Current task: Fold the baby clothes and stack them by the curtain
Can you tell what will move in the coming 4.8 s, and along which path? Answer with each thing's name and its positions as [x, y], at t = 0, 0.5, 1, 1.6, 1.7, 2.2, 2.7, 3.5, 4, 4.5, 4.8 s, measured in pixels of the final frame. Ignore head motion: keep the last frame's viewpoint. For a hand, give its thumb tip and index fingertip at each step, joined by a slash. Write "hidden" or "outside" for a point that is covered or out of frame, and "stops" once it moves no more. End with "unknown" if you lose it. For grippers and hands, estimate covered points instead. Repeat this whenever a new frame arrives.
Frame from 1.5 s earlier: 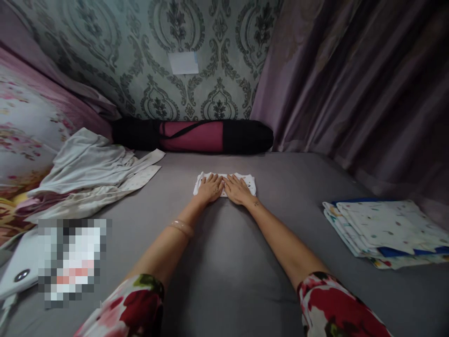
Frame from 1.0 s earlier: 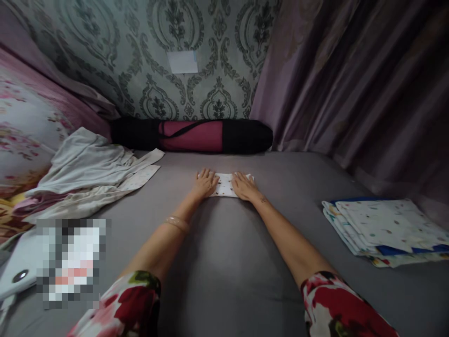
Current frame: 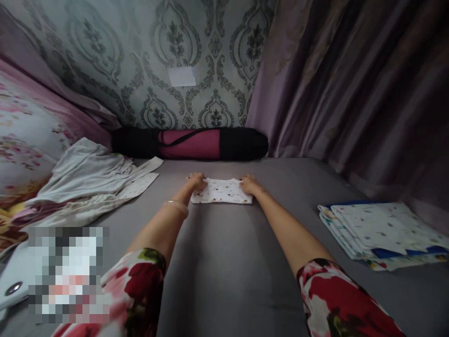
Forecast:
white baby top with small colorful print: [222, 191] [223, 188] [228, 201] [224, 215] stops
left hand: [205, 185]/[204, 179] [203, 181]/[204, 178] [202, 190]/[200, 191] [189, 234]/[202, 229] [187, 237]/[202, 231] [213, 219]/[219, 205] [220, 216]/[219, 204] [217, 217]/[212, 205] [210, 213]/[206, 202] [202, 213]/[202, 205] [196, 215]/[199, 207]
right hand: [241, 183]/[240, 181] [250, 182]/[248, 181] [257, 192]/[255, 191] [261, 228]/[252, 229] [263, 230]/[252, 230] [226, 220]/[222, 203] [223, 220]/[220, 205] [224, 219]/[223, 205] [234, 210]/[239, 198] [235, 210]/[239, 199] [240, 215]/[240, 203]

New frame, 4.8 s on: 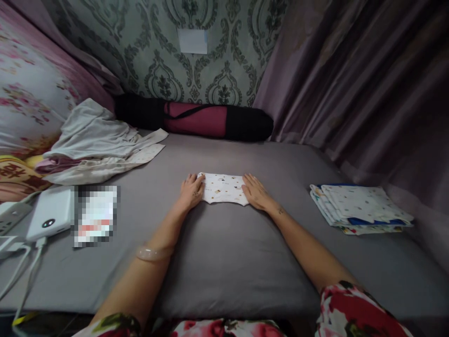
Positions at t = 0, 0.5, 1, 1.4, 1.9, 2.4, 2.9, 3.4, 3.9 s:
left hand: [203, 184]/[205, 177] [201, 183]/[204, 176] [199, 182]/[199, 175] [199, 181]/[200, 176] [197, 180]/[200, 176] [191, 180]/[195, 173] [189, 176]/[193, 170] [220, 183]/[223, 174] [225, 186]/[224, 178]
right hand: [243, 186]/[243, 177] [237, 182]/[237, 174] [230, 185]/[231, 177] [215, 184]/[217, 174] [208, 183]/[210, 173] [203, 183]/[206, 174] [192, 184]/[196, 175] [225, 185]/[224, 173] [228, 189]/[226, 178]

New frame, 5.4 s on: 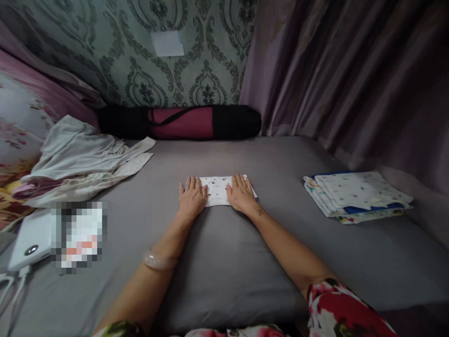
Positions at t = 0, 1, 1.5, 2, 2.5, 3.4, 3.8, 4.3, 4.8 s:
white baby top with small colorful print: [218, 190] [219, 191] [218, 193] [227, 189] [348, 185] [400, 186] [388, 190] [385, 191] [380, 192]
left hand: [205, 186]/[199, 179] [191, 184]/[189, 185] [199, 188]/[192, 193] [218, 173]/[206, 162] [310, 170]/[303, 161] [354, 186]/[348, 170] [348, 191]/[337, 179] [335, 196]/[328, 187] [256, 184]/[253, 180]
right hand: [228, 185]/[234, 176] [250, 176]/[247, 179] [244, 189]/[246, 186] [248, 187]/[249, 183] [373, 179]/[360, 171] [418, 178]/[400, 169] [407, 183]/[389, 176] [388, 180]/[382, 175] [365, 172]/[363, 176]

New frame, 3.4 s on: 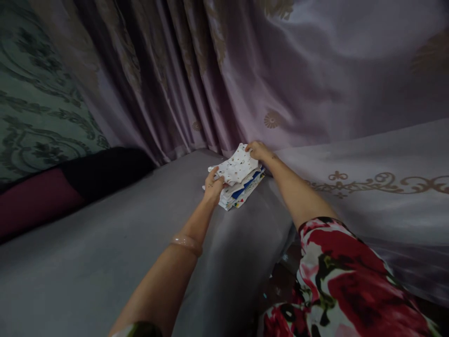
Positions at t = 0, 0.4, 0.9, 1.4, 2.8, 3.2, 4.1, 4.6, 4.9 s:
white baby top with small colorful print: [236, 167] [233, 173] [230, 175] [224, 179] stops
left hand: [224, 177]/[218, 167] [225, 182]/[218, 176] [220, 192]/[216, 185] [154, 226]/[155, 220] [59, 273]/[61, 270] [61, 274]/[61, 270] [52, 275]/[57, 270] outside unknown
right hand: [253, 152]/[245, 150] [252, 157]/[245, 156] [244, 159]/[243, 157] [234, 161]/[238, 162] [212, 181]/[215, 170] [212, 185]/[214, 176] unknown

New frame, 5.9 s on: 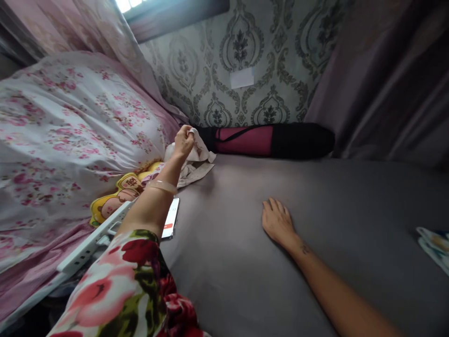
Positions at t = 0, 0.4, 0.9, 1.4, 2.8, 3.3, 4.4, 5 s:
plain white long-sleeved baby shirt: [199, 160] [235, 164] [273, 186] [309, 214] [300, 211] [300, 209] [306, 210] [304, 211]
right hand: [266, 211]/[265, 203] [268, 207]/[265, 199] [280, 189]/[277, 185] [322, 189]/[318, 195] [313, 194]/[310, 199] [321, 192]/[328, 203] [337, 196]/[330, 202] [332, 198]/[323, 196]

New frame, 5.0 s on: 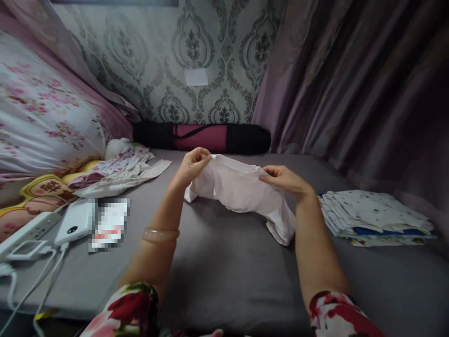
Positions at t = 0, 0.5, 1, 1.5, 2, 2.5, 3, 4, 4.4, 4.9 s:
plain white long-sleeved baby shirt: [239, 185] [216, 132] [230, 163] [229, 149] [230, 156] [227, 154] [230, 154] [230, 217] [229, 223] [228, 216]
left hand: [213, 158]/[211, 159] [183, 91]/[184, 94] [197, 134]/[196, 137] [199, 114]/[199, 119] [200, 118]/[199, 121] [195, 120]/[197, 122] [189, 115]/[194, 116] [204, 158]/[205, 160] [208, 172]/[209, 174] [210, 172]/[209, 174]
right hand: [260, 176]/[257, 176] [274, 113]/[267, 117] [261, 136]/[263, 140] [266, 116]/[265, 122] [266, 116]/[265, 123] [263, 122]/[263, 128] [275, 116]/[269, 122] [266, 165]/[263, 167] [256, 178]/[254, 179] [251, 176]/[251, 178]

